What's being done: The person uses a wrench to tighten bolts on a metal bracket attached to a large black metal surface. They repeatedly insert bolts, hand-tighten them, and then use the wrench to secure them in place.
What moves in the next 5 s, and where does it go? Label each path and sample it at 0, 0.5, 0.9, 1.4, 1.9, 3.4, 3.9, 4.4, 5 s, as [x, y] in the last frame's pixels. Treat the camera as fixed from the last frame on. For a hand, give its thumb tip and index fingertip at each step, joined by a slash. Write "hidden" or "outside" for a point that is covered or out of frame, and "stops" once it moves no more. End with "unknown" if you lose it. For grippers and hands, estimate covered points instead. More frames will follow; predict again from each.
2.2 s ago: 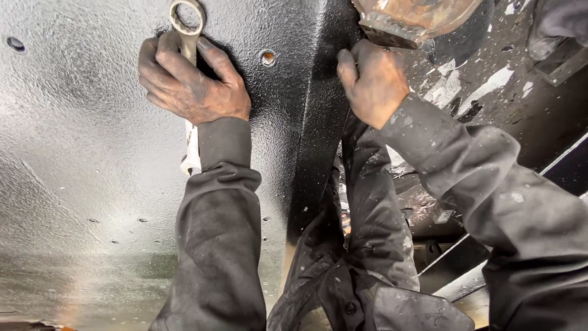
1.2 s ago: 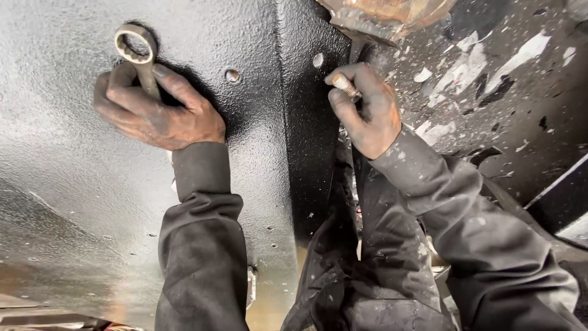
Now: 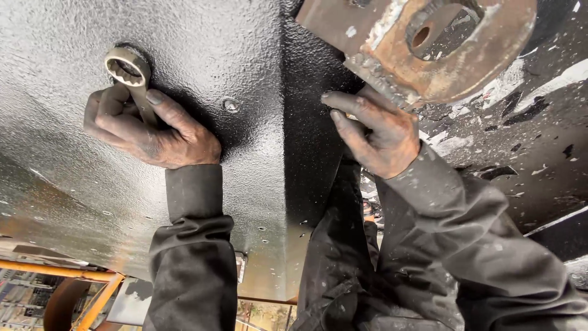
silver combination wrench: [150, 120] [152, 115] [151, 116] [146, 113] [143, 106] [131, 101] [136, 100] [138, 100] [136, 107]
short hex bolt: [352, 116] [359, 118] [364, 120] [357, 126] [350, 132] [358, 129] hidden hidden [381, 121]
left hand: [144, 94]/[129, 86] [154, 88]/[132, 78] [147, 88]/[131, 80] [146, 85]/[127, 76] [145, 82]/[126, 74] [131, 75]/[110, 63] [139, 68]/[102, 53] [134, 72]/[112, 61] [131, 77]/[109, 66]
right hand: [333, 118]/[327, 100] [355, 114]/[343, 100] [344, 112]/[346, 104] [335, 122]/[325, 88] [342, 110]/[322, 86] [341, 128]/[341, 91] [385, 69]/[340, 61] [349, 82]/[345, 60] [360, 137]/[388, 101]

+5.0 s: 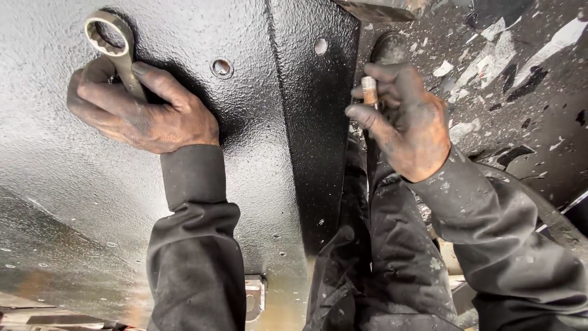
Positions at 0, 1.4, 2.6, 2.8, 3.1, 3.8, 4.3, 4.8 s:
silver combination wrench: [140, 97] [146, 119] [146, 122] [145, 126] [152, 121] [156, 118] [144, 118] [148, 115]
short hex bolt: [369, 92] [331, 57] [333, 58] [331, 63] [337, 63] [342, 59] [337, 57] [330, 50]
left hand: [134, 67]/[114, 61] [153, 64]/[117, 54] [157, 67]/[115, 58] [155, 70]/[118, 59] [161, 68]/[123, 59] [172, 59]/[119, 54] [151, 68]/[112, 58] [158, 56]/[107, 54]
right hand: [353, 110]/[373, 72] [335, 55]/[338, 59] [334, 62]/[338, 56] [325, 61]/[332, 63] [328, 63]/[338, 69] [345, 62]/[356, 57] [316, 59]/[330, 68] [337, 52]/[349, 46]

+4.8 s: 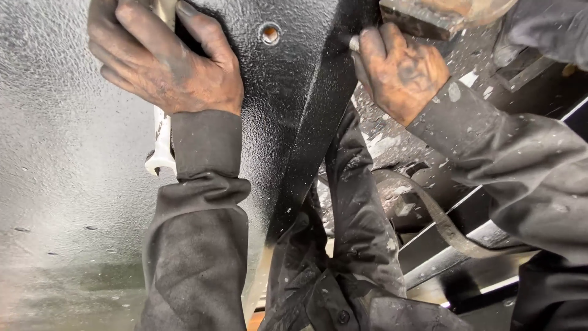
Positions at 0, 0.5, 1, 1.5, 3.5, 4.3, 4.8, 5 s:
silver combination wrench: [164, 70] [159, 76] [157, 71] [157, 72] [166, 57] stops
short hex bolt: [356, 43] [362, 54] [344, 50] [342, 61] [424, 42] [392, 25] [371, 36] [372, 41]
rusty metal bracket with lifting eye: [439, 15] [439, 15] [439, 15] [439, 15] hidden [410, 1] outside outside
left hand: [184, 6]/outside [182, 18]/outside [186, 12]/outside [183, 16]/outside unknown
right hand: [361, 46]/[376, 42] [341, 55]/[351, 61] [353, 46]/[352, 60] [343, 63]/[348, 82] [416, 55]/[444, 30] [390, 35]/[401, 18] [364, 40]/[385, 18] [355, 52]/[389, 20]

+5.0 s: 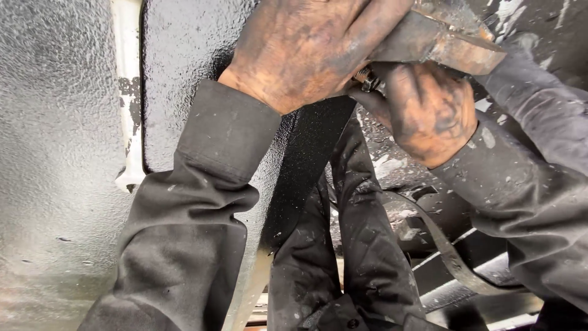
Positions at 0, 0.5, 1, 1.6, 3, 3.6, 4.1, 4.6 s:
silver combination wrench: [130, 85] [130, 85] [130, 85] [130, 85] [130, 85] [130, 85] [186, 89] [367, 134]
short hex bolt: [367, 79] [374, 81] [382, 84] hidden hidden hidden [343, 52] [343, 52]
rusty metal bracket with lifting eye: [427, 41] [439, 38] [448, 42] [441, 43] [440, 41] [451, 29] [377, 3] [377, 3]
left hand: [380, 22]/outside [385, 23]/outside [393, 20]/outside [383, 22]/outside [387, 31]/[408, 2] [418, 66]/outside outside [337, 93]/[332, 86]
right hand: [349, 88]/[386, 60] [364, 84]/[382, 74] [351, 99]/[395, 73] [362, 81]/[389, 57] [366, 89]/[377, 48] [366, 82]/[405, 66] [375, 136]/[376, 131] [386, 148]/[383, 143]

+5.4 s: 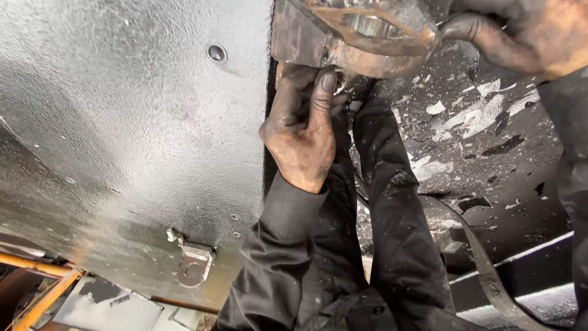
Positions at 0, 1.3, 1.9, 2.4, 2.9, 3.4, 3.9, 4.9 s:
silver combination wrench: [430, 48] [382, 129] [456, 38] [470, 37] [463, 31] [376, 100] [366, 111] [507, 79]
short hex bolt: [340, 58] [340, 58] [339, 77] [352, 61] [340, 64] [370, 39] [401, 26] [360, 73]
left hand: [329, 84]/[321, 76] [340, 71]/[318, 45] [368, 70]/[279, 14] [359, 74]/[303, 50] [343, 66]/[319, 63] [320, 50]/[329, 42] [339, 39]/[342, 11] [386, 44]/[352, 33]
right hand: [443, 31]/[454, 25] [382, 138]/[384, 132] [459, 38]/[487, 18] [453, 40]/[486, 49] [450, 38]/[482, 31] [384, 116]/[380, 117] [353, 143]/[336, 160] [488, 97]/[477, 106]

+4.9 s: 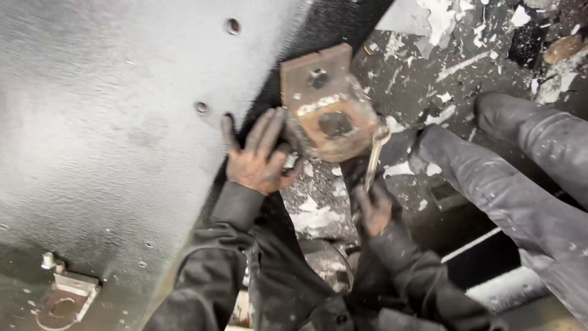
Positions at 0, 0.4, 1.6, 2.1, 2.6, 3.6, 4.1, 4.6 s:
silver combination wrench: [371, 173] [490, 69] outside hidden hidden hidden hidden hidden
short hex bolt: [290, 162] [290, 162] [290, 162] [352, 79] [350, 108] [298, 94] [294, 92] hidden
rusty metal bracket with lifting eye: [326, 106] [326, 106] [326, 106] [350, 50] [324, 75] [317, 76] [320, 69] [323, 67]
left hand: [304, 148]/[286, 140] [312, 127]/[293, 112] [297, 54]/[299, 15] [331, 61]/[315, 5] [306, 67]/[312, 36] [300, 64]/[308, 45] [304, 54]/[302, 41] [306, 53]/[304, 37]
right hand: [365, 183]/[361, 188] [484, 68]/[463, 59] [422, 37]/[438, 24] [346, 73]/[359, 53] [352, 114]/[359, 96] [307, 95]/[295, 93] [303, 91]/[292, 87] [299, 92]/[292, 87]

